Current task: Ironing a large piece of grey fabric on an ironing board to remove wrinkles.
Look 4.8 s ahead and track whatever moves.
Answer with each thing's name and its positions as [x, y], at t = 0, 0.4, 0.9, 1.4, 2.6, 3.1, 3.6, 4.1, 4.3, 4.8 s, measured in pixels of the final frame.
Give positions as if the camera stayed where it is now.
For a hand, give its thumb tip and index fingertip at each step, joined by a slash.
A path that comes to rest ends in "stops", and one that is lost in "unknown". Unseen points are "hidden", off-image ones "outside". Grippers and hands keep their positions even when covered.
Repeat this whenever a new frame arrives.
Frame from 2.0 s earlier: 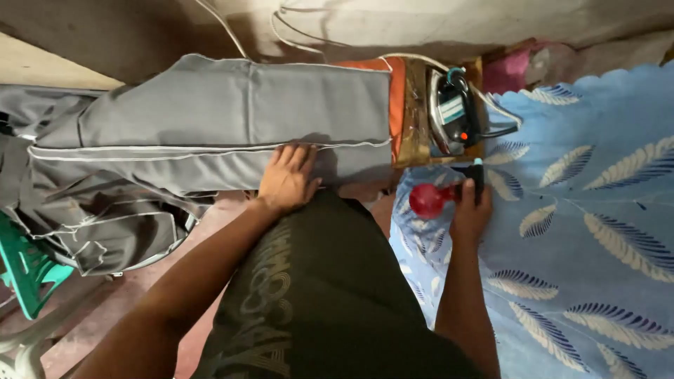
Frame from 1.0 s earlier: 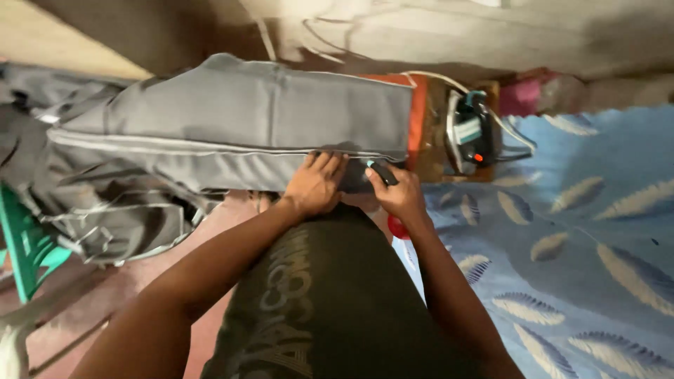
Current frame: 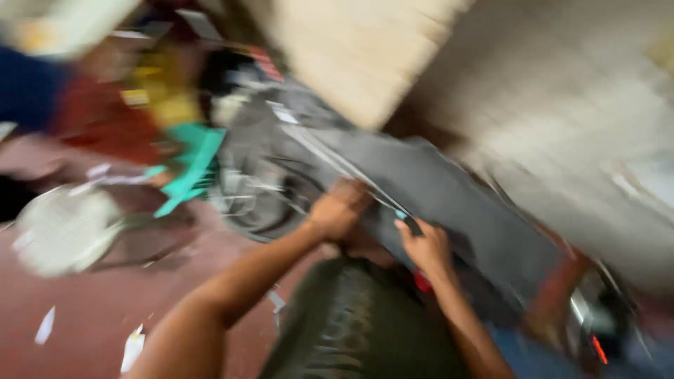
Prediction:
red spray bottle with black nozzle: [418, 258] [494, 331] [560, 371] [565, 355] [583, 369] stops
black and teal clothes iron: [595, 321] [595, 321] [595, 321] [595, 321] [595, 321] [595, 321] [595, 321] [602, 320] [594, 317] [623, 341]
left hand: [361, 215]/[369, 199] [429, 265]/[449, 244] [494, 305]/[534, 281] [497, 305]/[537, 274] [505, 304]/[547, 282] [503, 313]/[544, 286] [504, 312]/[523, 292] [526, 311]/[542, 304] [529, 308]/[537, 297] [513, 318]/[523, 310]
right hand: [399, 222]/[408, 230] [485, 287]/[489, 302] [569, 357]/[577, 362] [546, 348]/[570, 348] [515, 311]/[533, 297] [530, 321]/[555, 305] [542, 325]/[563, 308] [619, 305]/[634, 299] [615, 303]/[621, 297] [639, 347]/[634, 321]

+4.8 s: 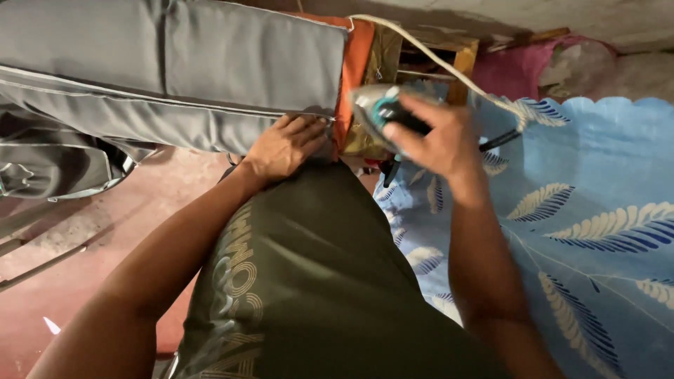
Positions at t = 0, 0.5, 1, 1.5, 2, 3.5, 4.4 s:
black and teal clothes iron: [405, 121] [389, 132] [381, 132] [366, 124] [340, 122] [320, 98] [327, 121]
left hand: [312, 151]/[325, 135] [325, 139]/[335, 92] [329, 148]/[351, 78] [288, 152]/[284, 120] [277, 143]/[282, 123] [259, 130]/[262, 110] [41, 62]/outside
right hand: [391, 126]/[402, 90] [364, 143]/[367, 113] [354, 145]/[356, 112] [339, 138]/[335, 108] [313, 143]/[318, 110] [299, 122]/[302, 88] [287, 135]/[309, 117]

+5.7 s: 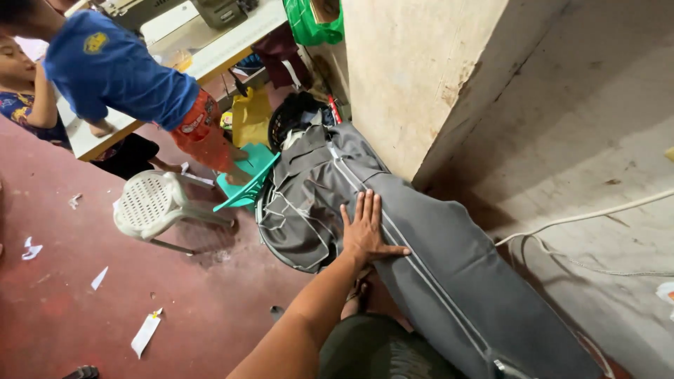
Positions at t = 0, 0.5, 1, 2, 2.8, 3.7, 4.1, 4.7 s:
black and teal clothes iron: hidden outside [504, 368] [453, 301] [403, 239] [492, 358] [468, 325] [425, 266]
left hand: [411, 256]/[377, 198] [407, 251]/[377, 197] [417, 253]/[381, 200] [385, 209]/[365, 178] [369, 201]/[369, 184] [425, 262]/[396, 210] [406, 236]/[391, 204] [384, 193]/[371, 171]

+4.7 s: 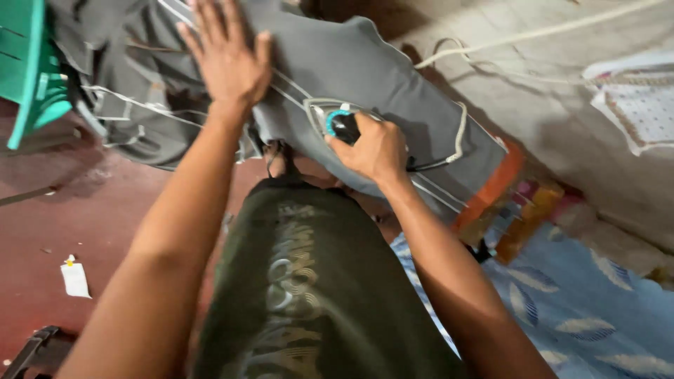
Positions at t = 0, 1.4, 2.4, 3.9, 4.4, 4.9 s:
black and teal clothes iron: [352, 131] [331, 125] [393, 173] [332, 135] [402, 188] [381, 163]
left hand: [266, 36]/outside [248, 15]/[231, 13] [337, 131]/[316, 90] [266, 72]/[234, 40] [318, 107]/[255, 57] [306, 92]/[253, 50]
right hand: [329, 137]/[356, 127] [306, 127]/[335, 109] [376, 176]/[403, 161] [318, 132]/[329, 115] [394, 189]/[400, 181] [374, 160]/[382, 154]

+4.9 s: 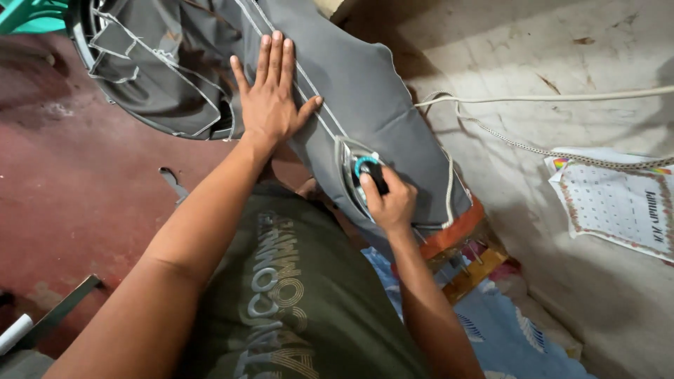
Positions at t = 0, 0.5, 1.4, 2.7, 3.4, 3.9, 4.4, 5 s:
black and teal clothes iron: [371, 181] [349, 142] [380, 165] [419, 258] [411, 243] [401, 206] [397, 191] [384, 185]
grey fabric with white seams: [342, 100] [342, 100] [342, 100] [339, 104] [330, 98] [317, 91] [314, 89] [317, 85]
left hand: [323, 95]/[286, 40] [305, 74]/[287, 35] [311, 104]/[314, 70] [356, 139]/[366, 97] [362, 227]/[420, 196] [301, 60]/[276, 17] [325, 88]/[278, 8] [321, 86]/[273, 5]
right hand: [366, 176]/[373, 173] [334, 134]/[352, 135] [351, 156]/[370, 154] [405, 257]/[422, 247] [393, 239]/[408, 243] [384, 201]/[401, 203] [380, 186]/[399, 186] [370, 181]/[389, 172]

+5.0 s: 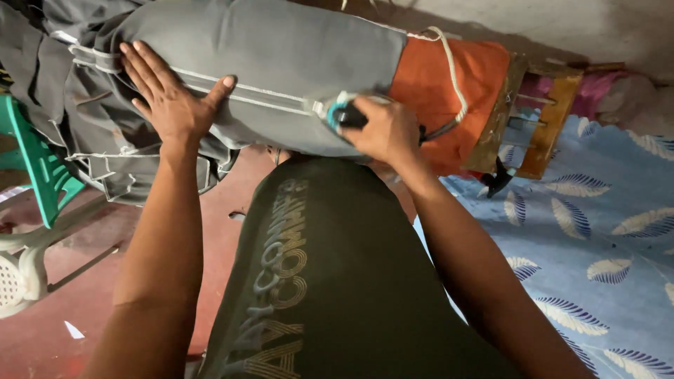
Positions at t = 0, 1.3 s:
black and teal clothes iron: [356, 118] [317, 94]
left hand: [234, 76]/[134, 47] [283, 129]/[257, 89]
right hand: [341, 125]/[351, 102] [292, 99]/[310, 69]

